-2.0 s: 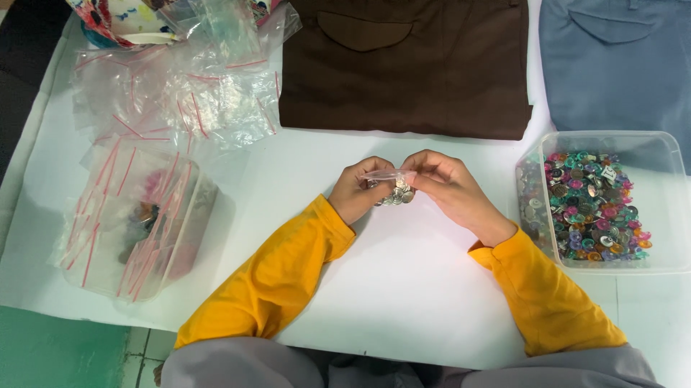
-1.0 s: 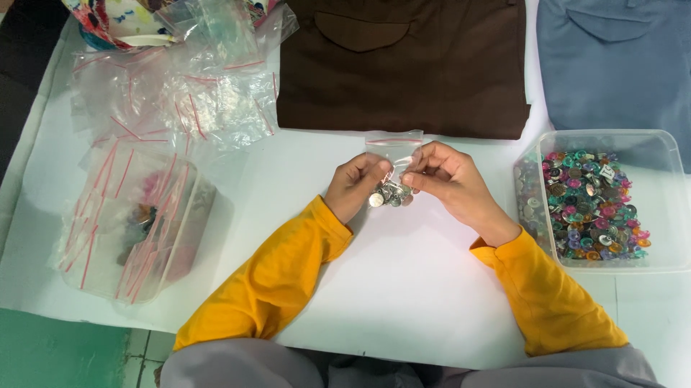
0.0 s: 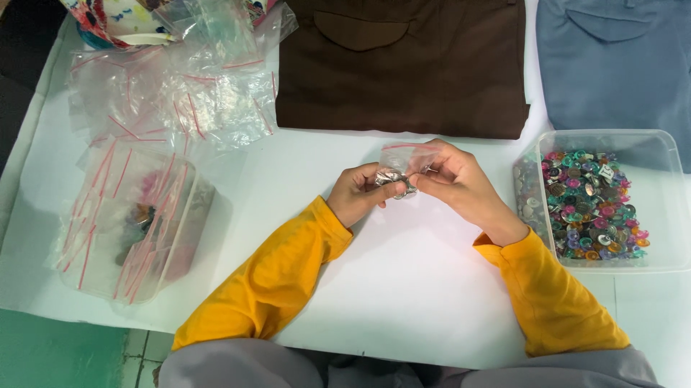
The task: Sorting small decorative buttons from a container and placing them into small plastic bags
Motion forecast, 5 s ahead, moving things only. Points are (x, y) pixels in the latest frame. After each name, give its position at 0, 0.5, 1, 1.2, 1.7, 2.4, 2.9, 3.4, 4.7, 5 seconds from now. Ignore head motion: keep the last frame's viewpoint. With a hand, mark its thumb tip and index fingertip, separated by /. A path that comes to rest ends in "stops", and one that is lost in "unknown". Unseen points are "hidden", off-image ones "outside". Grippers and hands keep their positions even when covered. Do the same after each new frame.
small zip bag of silver buttons: (401, 172) (397, 165) (397, 178) (393, 182) (405, 176) (406, 167) (405, 161) (406, 176) (396, 203) (396, 195)
left hand: (405, 186)/(401, 180) (402, 184)/(397, 172) (393, 175)/(393, 178) (388, 176)/(389, 179) (391, 168)/(396, 187) (387, 173)/(387, 156) (400, 190)/(396, 175) (402, 199)/(400, 177) (380, 174)/(380, 170) (379, 168)/(377, 163)
right hand: (414, 183)/(411, 166) (407, 174)/(410, 172) (412, 180)/(418, 177) (412, 184)/(416, 181) (411, 169)/(406, 166) (415, 164)/(417, 155) (415, 177)/(412, 155) (408, 186)/(411, 161) (410, 172)/(402, 173) (415, 165)/(412, 169)

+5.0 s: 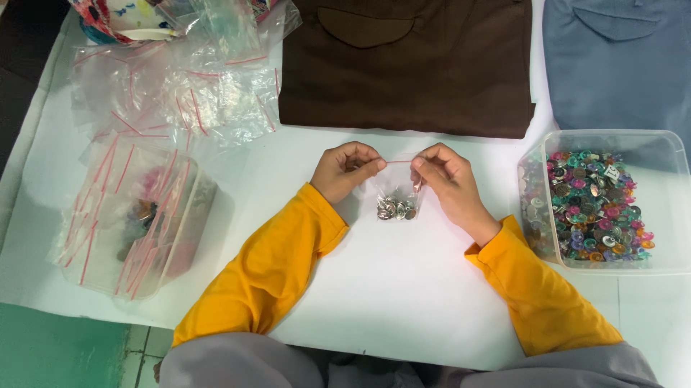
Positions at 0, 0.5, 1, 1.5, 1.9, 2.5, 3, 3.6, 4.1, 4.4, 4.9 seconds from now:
small zip bag of silver buttons: (397, 192) (394, 192) (394, 202) (394, 204) (393, 196) (395, 196) (390, 205) (382, 205) (317, 213) (169, 236) (122, 158)
clear plastic tub of filled zip bags: (137, 217) (137, 217) (137, 217) (137, 217) (137, 217) (137, 217) (137, 217) (137, 217) (137, 217) (137, 217) (156, 203)
left hand: (381, 165)/(379, 159) (381, 164)/(380, 164) (391, 177)/(390, 172) (394, 180)/(392, 172) (383, 169)/(381, 167) (387, 171)/(383, 168) (393, 181)/(388, 175) (386, 173)/(381, 171) (308, 209)/(303, 208) (170, 258)/(117, 227) (185, 242)/(182, 228)
right hand: (417, 161)/(414, 165) (415, 164)/(417, 173) (405, 175)/(404, 173) (403, 175)/(403, 174) (414, 168)/(412, 169) (407, 175)/(411, 170) (401, 178)/(401, 174) (400, 177)/(397, 173) (335, 204)/(328, 202) (173, 217)/(160, 214) (124, 129)/(123, 123)

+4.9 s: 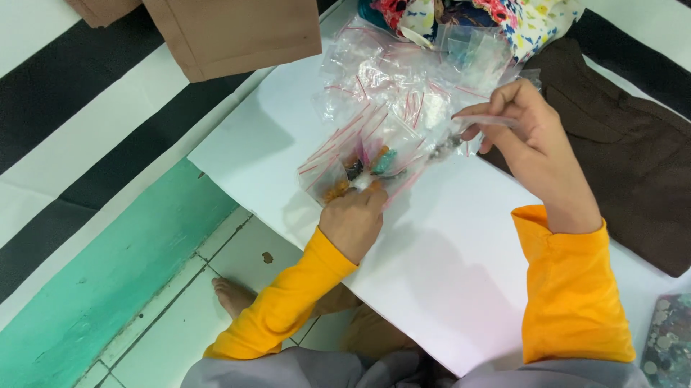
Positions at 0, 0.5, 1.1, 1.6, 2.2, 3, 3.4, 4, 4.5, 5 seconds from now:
small zip bag of silver buttons: (459, 137) (438, 197) (401, 210) (382, 217) (366, 232) (359, 231) (367, 228) (369, 226) hidden hidden
clear plastic tub of filled zip bags: (365, 165) (395, 209) (393, 211) (394, 214) (395, 212) (395, 208) (396, 210) (398, 214) (395, 212) (359, 164)
left hand: (369, 206)/(377, 195) (383, 246)/(392, 245) (384, 250)/(393, 248) (363, 265)/(371, 256) (346, 243)/(365, 236) (359, 232)/(365, 236) (360, 236)/(357, 215) (364, 245)/(355, 227) (385, 280)/(322, 197) (366, 209)/(306, 169)
right hand: (483, 120)/(495, 119) (446, 203)/(430, 192) (406, 206)/(403, 204) (388, 219)/(389, 210) (382, 229)/(365, 228) (369, 219)/(367, 223) (368, 224)/(385, 236) (499, 218)/(484, 198) (484, 229)/(442, 199) (437, 143)/(398, 129)

